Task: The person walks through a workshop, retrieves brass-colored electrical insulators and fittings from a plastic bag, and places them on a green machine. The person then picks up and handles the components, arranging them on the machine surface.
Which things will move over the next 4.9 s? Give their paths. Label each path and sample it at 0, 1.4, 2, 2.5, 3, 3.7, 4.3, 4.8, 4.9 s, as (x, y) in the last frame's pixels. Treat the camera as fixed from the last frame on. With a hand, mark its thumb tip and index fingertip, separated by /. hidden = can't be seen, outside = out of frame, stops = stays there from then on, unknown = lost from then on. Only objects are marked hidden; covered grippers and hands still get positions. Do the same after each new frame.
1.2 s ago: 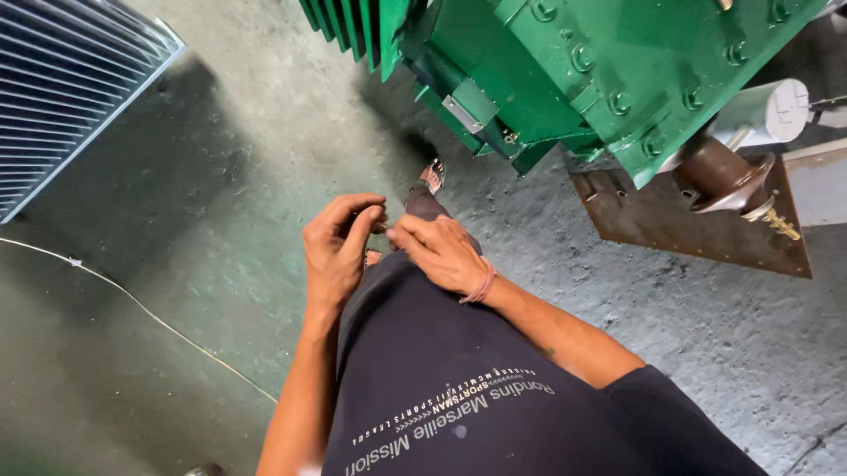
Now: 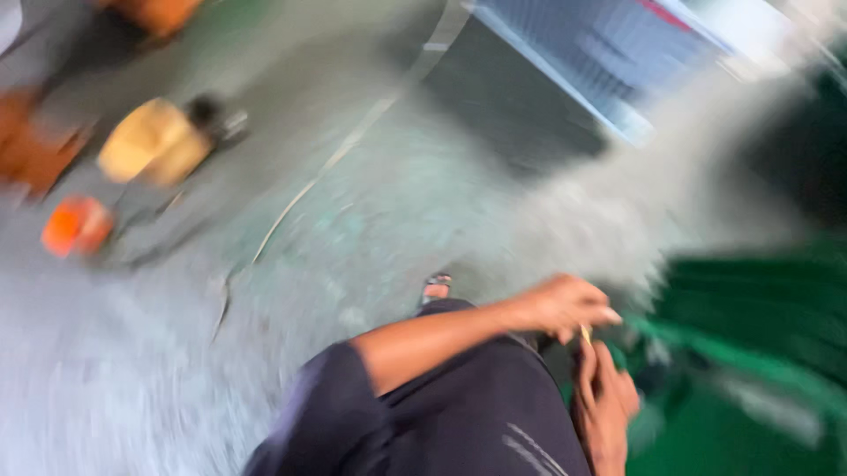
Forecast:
long brass bolt: (585, 335) (501, 271) (545, 285) (579, 321) (602, 356) (690, 453) (720, 441) hidden hidden
left hand: (607, 318)/(593, 324) (496, 239)/(485, 261) (544, 256)/(531, 277) (577, 298)/(580, 297) (639, 345)/(616, 334) (743, 463)/(709, 444) (771, 461)/(734, 433) (796, 455)/(755, 421) (801, 466)/(761, 434)
right hand: (587, 350)/(582, 355) (510, 284)/(521, 283) (554, 295)/(555, 305) (584, 330)/(573, 349) (598, 369)/(590, 377) (671, 462)/(669, 461) (699, 439)/(689, 445) (690, 411)/(679, 421) (709, 429)/(691, 440)

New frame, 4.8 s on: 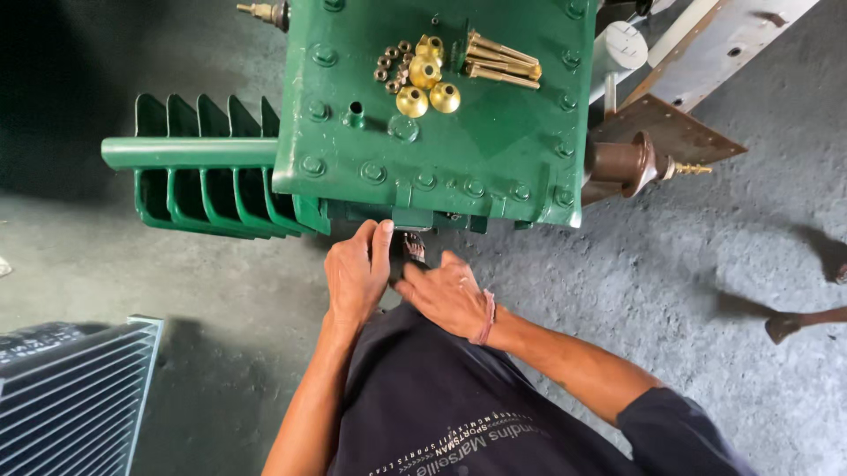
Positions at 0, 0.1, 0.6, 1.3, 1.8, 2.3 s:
long brass bolt: hidden hidden hidden (452, 170) (467, 153) (470, 155)
round brass cap: (425, 71) (425, 71) (425, 71) (425, 71) (425, 71) (437, 90)
left hand: (385, 222)/(377, 245) (390, 213)/(383, 234) (421, 164)/(409, 188) (456, 126)/(433, 157) (468, 117)/(437, 147) (424, 70)/(409, 87)
right hand: (403, 286)/(416, 282) (408, 266)/(424, 267) (428, 212)/(445, 214) (458, 163)/(463, 192) (469, 155)/(477, 166) (481, 135)/(482, 171)

